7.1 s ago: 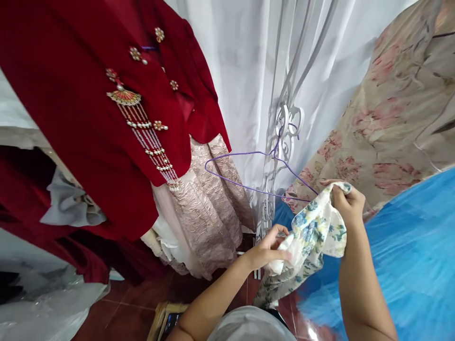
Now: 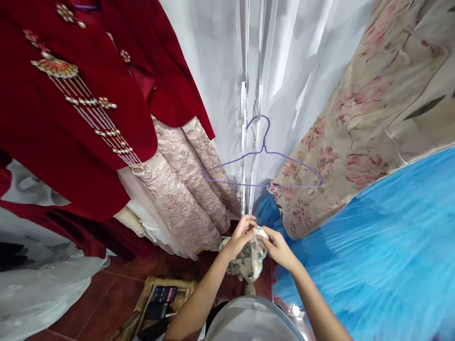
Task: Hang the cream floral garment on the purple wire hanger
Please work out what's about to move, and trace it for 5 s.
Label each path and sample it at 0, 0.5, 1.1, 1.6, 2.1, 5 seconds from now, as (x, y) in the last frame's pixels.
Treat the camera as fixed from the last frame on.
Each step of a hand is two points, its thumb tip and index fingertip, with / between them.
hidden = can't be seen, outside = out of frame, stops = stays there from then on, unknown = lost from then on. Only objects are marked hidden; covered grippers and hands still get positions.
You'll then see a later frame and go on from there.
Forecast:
cream floral garment: (247, 256) (273, 249) (242, 222) (238, 220) (243, 225) (220, 219)
purple wire hanger: (263, 163) (263, 163) (263, 163) (263, 163) (274, 165) hidden
left hand: (257, 232)/(258, 223) (233, 230)/(239, 232) (214, 184)/(219, 187) (234, 187)/(237, 189) (228, 171)/(226, 167) unknown
right hand: (256, 236)/(256, 241) (308, 224)/(303, 220) (294, 203)/(290, 202) (266, 185)/(261, 187) (263, 193)/(261, 198) (253, 227)/(245, 221)

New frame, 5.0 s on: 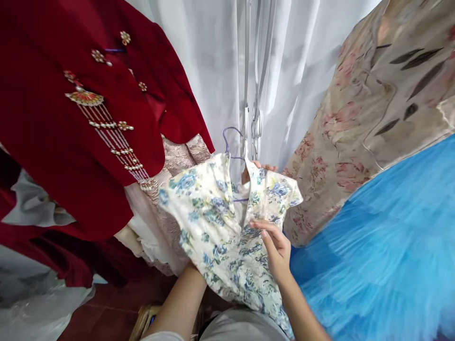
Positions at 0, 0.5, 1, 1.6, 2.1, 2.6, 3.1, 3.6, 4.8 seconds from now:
cream floral garment: (231, 227) (242, 222) (244, 211) (254, 206) (253, 209) (256, 214) (242, 203) (262, 218) (255, 228)
right hand: (263, 233)/(255, 228) (255, 236)/(261, 235) (252, 228)/(255, 239) (255, 217)/(253, 227) (253, 175)/(250, 183) (256, 183)/(253, 194) (240, 218)/(239, 227) (242, 231)/(245, 215) (267, 174)/(268, 178)

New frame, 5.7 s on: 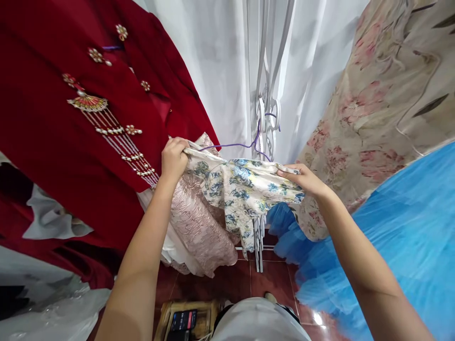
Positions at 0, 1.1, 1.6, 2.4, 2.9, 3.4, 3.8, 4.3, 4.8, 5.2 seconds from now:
cream floral garment: (245, 189) (285, 275) (270, 213) (259, 210) (276, 206) (273, 207) (274, 213) (261, 201) (265, 239) (286, 268)
purple wire hanger: (249, 150) hidden hidden (284, 163) stops
right hand: (278, 174)/(275, 177) (270, 219)/(262, 223) (274, 247)/(273, 220) (266, 224)/(276, 235) (280, 225)/(283, 239) (273, 164)/(270, 177) (276, 173)/(274, 183) (261, 214)/(262, 220) (263, 243)/(264, 236) (302, 236)/(300, 236)

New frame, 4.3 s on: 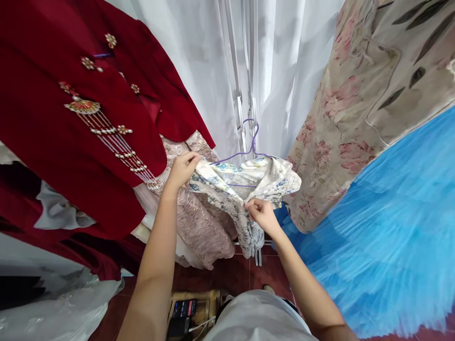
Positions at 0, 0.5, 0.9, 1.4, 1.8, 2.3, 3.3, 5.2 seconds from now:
cream floral garment: (245, 194) (253, 230) (269, 255) (276, 237) (260, 223) (246, 217) (275, 203) (251, 201)
left hand: (201, 157)/(202, 162) (232, 206)/(233, 211) (271, 241)/(269, 236) (227, 218)/(228, 223) (227, 200)/(228, 201) (234, 181)/(236, 184) (231, 165)/(231, 159) (239, 226)/(238, 221)
right hand: (246, 206)/(247, 212) (251, 234)/(252, 228) (284, 226)/(283, 226) (312, 207)/(312, 208) (301, 195)/(301, 195) (270, 178)/(274, 187) (311, 173)/(305, 180) (253, 210)/(257, 214)

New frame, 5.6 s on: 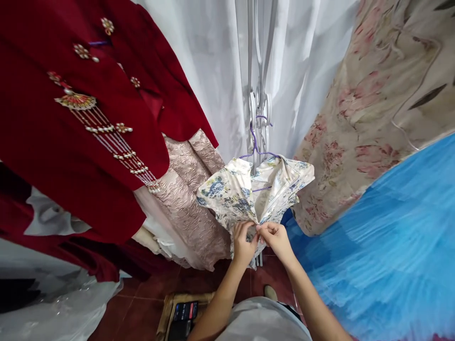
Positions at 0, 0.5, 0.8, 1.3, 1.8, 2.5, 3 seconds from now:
cream floral garment: (255, 197) (260, 199) (271, 213) (262, 199) (265, 217) (307, 254) (283, 218)
left hand: (253, 229)/(251, 225) (261, 235)/(263, 238) (251, 190)/(255, 178) (215, 155)/(215, 160) (219, 214)/(223, 215) (286, 249)/(280, 247) (238, 229)/(235, 225)
right hand: (256, 227)/(259, 236) (261, 167)/(262, 181) (265, 179)/(265, 187) (257, 205)/(261, 212) (251, 228)/(251, 214) (318, 235)/(322, 242) (292, 161)/(293, 161)

